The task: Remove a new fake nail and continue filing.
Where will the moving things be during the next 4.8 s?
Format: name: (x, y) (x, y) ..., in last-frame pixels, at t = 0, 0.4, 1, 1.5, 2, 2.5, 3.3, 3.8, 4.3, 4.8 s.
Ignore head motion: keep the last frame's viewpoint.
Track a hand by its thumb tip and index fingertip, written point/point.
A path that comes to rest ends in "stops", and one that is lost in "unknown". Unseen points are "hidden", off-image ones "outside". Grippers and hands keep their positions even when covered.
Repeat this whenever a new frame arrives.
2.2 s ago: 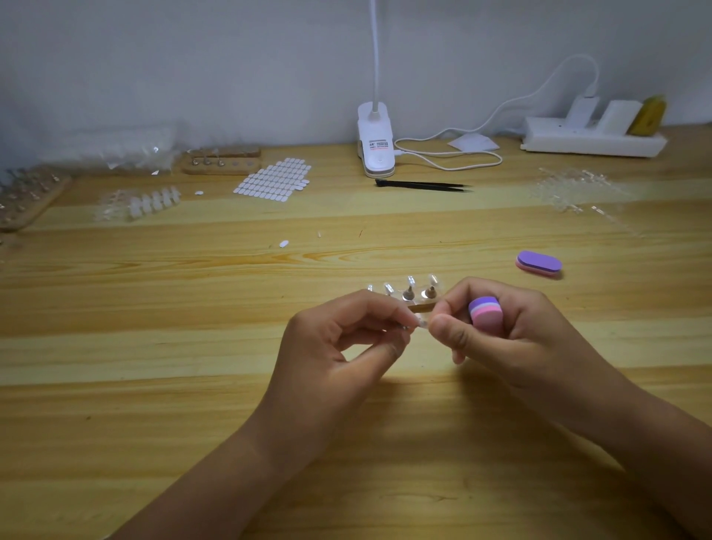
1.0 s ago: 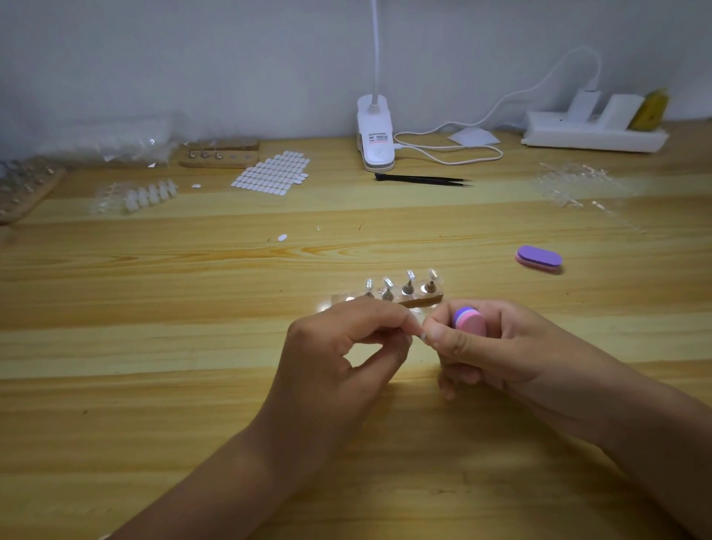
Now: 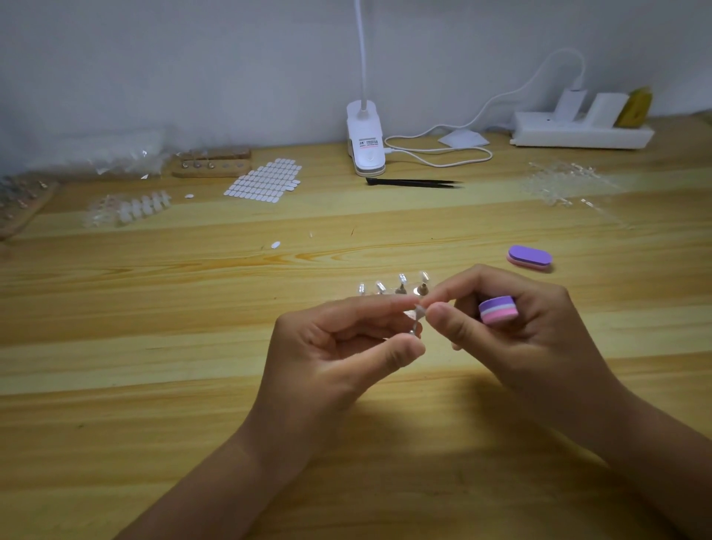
pink and purple nail buffer block: (498, 311) (486, 288) (427, 304) (410, 322) (421, 298) (421, 304) (407, 322) (418, 310) (419, 310) (414, 326)
clear fake nail on metal peg: (417, 320) (404, 309) (410, 325) (409, 322) (408, 320) (408, 324) (405, 328) (404, 330) (404, 327) (401, 320)
left hand: (420, 346)/(417, 298) (416, 325)/(410, 296) (428, 339)/(411, 308) (431, 345)/(422, 303) (424, 337)/(415, 306) (428, 352)/(415, 310) (428, 350)/(424, 307) (423, 349)/(418, 309) (421, 345)/(417, 313) (413, 335)/(410, 312)
right hand: (428, 315)/(421, 312) (474, 309)/(462, 287) (433, 313)/(430, 274) (436, 321)/(421, 286) (439, 307)/(433, 271) (440, 306)/(433, 275) (430, 320)/(418, 284) (435, 314)/(421, 283) (436, 316)/(425, 281) (436, 321)/(419, 294)

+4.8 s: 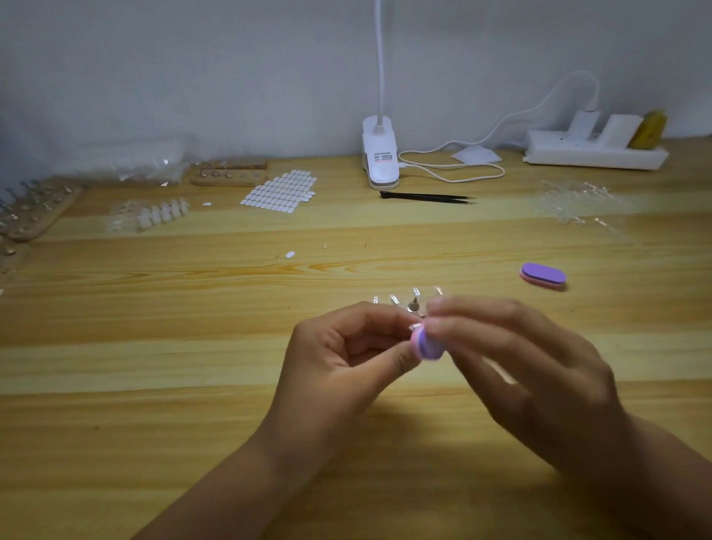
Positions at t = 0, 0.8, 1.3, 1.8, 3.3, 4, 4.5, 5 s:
pink and purple nail buffer block: (428, 342) (446, 314) (423, 360) (441, 334) (444, 324) (415, 364) (431, 340) (438, 342)
left hand: (428, 351)/(425, 327) (407, 329)/(423, 334) (413, 330)/(440, 340) (411, 332)/(435, 346) (413, 337)/(434, 363) (413, 339)/(437, 360) (412, 326)/(422, 374) (423, 336)/(426, 379)
right hand: (450, 337)/(435, 310) (469, 313)/(449, 297) (444, 350)/(425, 330) (463, 327)/(443, 306) (465, 323)/(449, 305) (443, 352)/(422, 331) (453, 334)/(437, 315) (451, 338)/(442, 315)

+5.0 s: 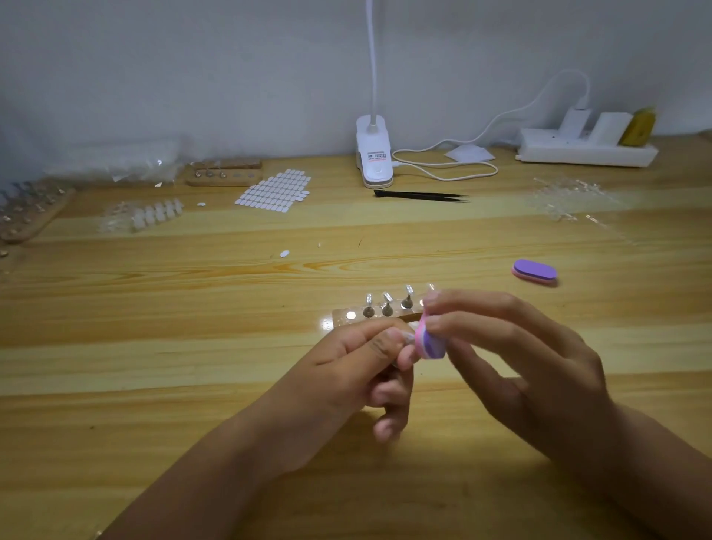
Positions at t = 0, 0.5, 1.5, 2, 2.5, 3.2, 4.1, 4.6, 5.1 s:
pink and purple nail buffer block: (429, 337) (434, 328) (444, 322) (465, 314) (468, 290) (479, 336) (439, 325) (437, 337) (433, 329)
clear fake nail on metal peg: (407, 337) (409, 338) (410, 343) (394, 320) (398, 307) (427, 334) (420, 348) (425, 360) (419, 353)
left hand: (414, 331)/(417, 374) (415, 335)/(409, 372) (413, 338)/(401, 379) (392, 324)/(410, 346) (402, 324)/(415, 328) (426, 347)/(432, 318) (428, 360)/(424, 333) (435, 366)/(431, 340) (430, 361)/(424, 336)
right hand: (442, 333)/(433, 310) (449, 329)/(434, 309) (452, 325)/(449, 298) (466, 317)/(468, 292) (483, 289)/(443, 260) (441, 329)/(434, 328) (441, 322)/(439, 316) (449, 327)/(436, 318) (441, 312)/(419, 308)

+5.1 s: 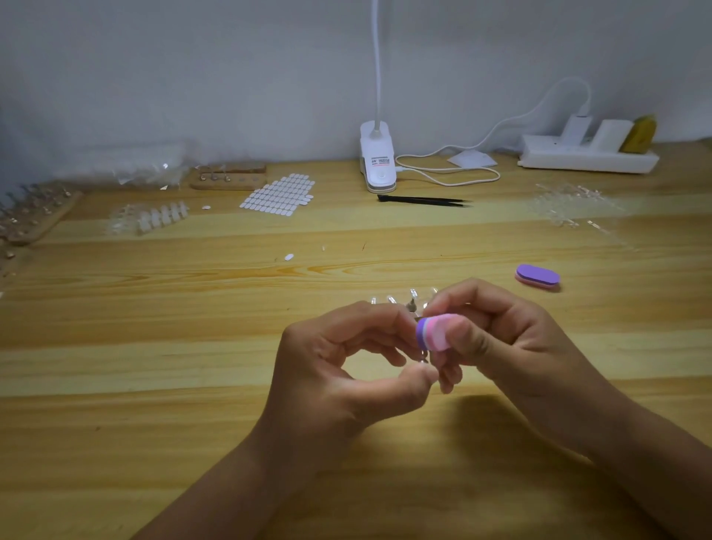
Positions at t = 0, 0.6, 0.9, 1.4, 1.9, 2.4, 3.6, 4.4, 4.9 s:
pink and purple nail buffer block: (438, 333) (436, 342) (440, 339) (450, 320) (439, 348) (459, 309) (446, 314) (450, 309) (444, 317)
clear fake nail on metal peg: (425, 356) (422, 350) (420, 347) (417, 341) (412, 346) (410, 333) (353, 313) (351, 334) (351, 334)
wooden nail stand base: (423, 314) (423, 314) (423, 314) (423, 314) (423, 314) (423, 314) (423, 314) (385, 329) (392, 333)
left hand: (436, 364)/(430, 340) (435, 373)/(431, 345) (434, 366)/(435, 352) (423, 339)/(431, 332) (419, 327)/(438, 331) (400, 324)/(425, 330) (355, 309)/(370, 310) (374, 331)/(374, 304) (354, 321)/(368, 323)
right hand: (447, 316)/(424, 312) (459, 327)/(446, 320) (469, 325)/(451, 318) (473, 301)/(462, 299) (467, 331)/(444, 316) (486, 287)/(473, 287) (463, 304)/(456, 298) (461, 300)/(456, 296) (454, 308)/(450, 305)

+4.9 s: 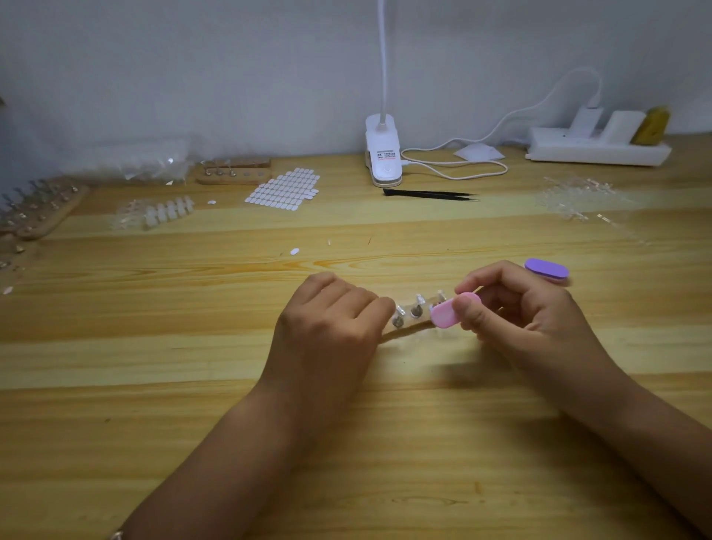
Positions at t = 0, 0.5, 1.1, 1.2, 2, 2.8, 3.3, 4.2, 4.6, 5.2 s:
pink and purple nail buffer block: (453, 311) (459, 307) (435, 354) (437, 355) (464, 320) (454, 317) (463, 308) (427, 324) (443, 317) (444, 308)
clear fake nail on metal peg: hidden hidden (416, 325) (423, 328) (427, 320) (434, 330) (439, 331) (436, 347) (430, 339) (429, 338)
wooden nail stand base: (400, 326) (404, 324) (435, 320) stops
left hand: (361, 314)/(375, 317) (366, 305)/(371, 322) (414, 326)/(408, 306) (416, 330)/(415, 306) (428, 341)/(426, 294) (435, 343)/(445, 309) (437, 347)/(443, 312) (439, 360)/(444, 320) (435, 359)/(432, 327) (435, 358)/(433, 318)
right hand: (462, 302)/(459, 298) (467, 295)/(465, 292) (440, 342)/(434, 334) (437, 345)/(433, 336) (463, 306)/(458, 301) (477, 309)/(463, 300) (488, 309)/(484, 303) (451, 319)/(449, 313) (462, 314)/(461, 307) (456, 314)/(454, 291)

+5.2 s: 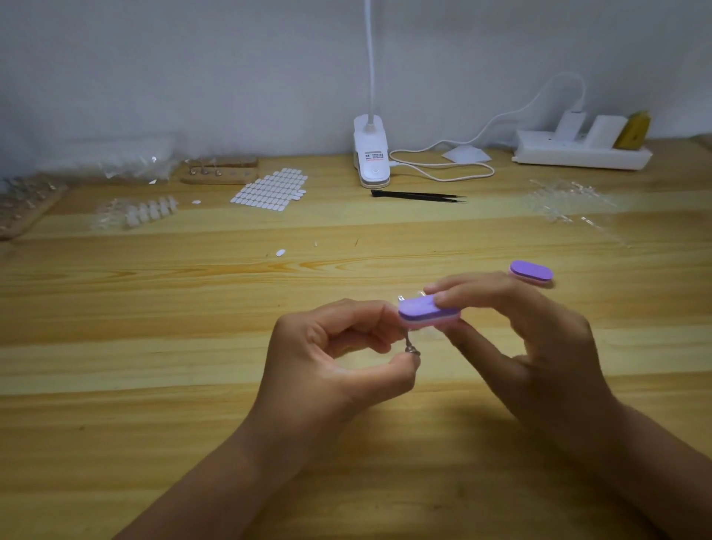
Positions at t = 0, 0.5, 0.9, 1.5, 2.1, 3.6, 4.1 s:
pink and purple nail buffer block: (428, 311) (427, 307) (429, 303) (438, 297) (444, 291) (430, 310) (446, 295)
clear fake nail on metal peg: (409, 342) (404, 329) (406, 334) (409, 324) (407, 314) (408, 314) (395, 308)
left hand: (418, 362)/(417, 320) (418, 357)/(413, 321) (418, 359)/(412, 323) (415, 353)/(417, 316) (416, 330)/(427, 301) (414, 329)/(428, 301) (389, 322)/(413, 289)
right hand: (441, 316)/(438, 293) (441, 315)/(441, 271) (446, 309)/(433, 280) (455, 303)/(444, 277) (453, 301)/(454, 274) (437, 313)/(443, 290) (447, 314)/(452, 268)

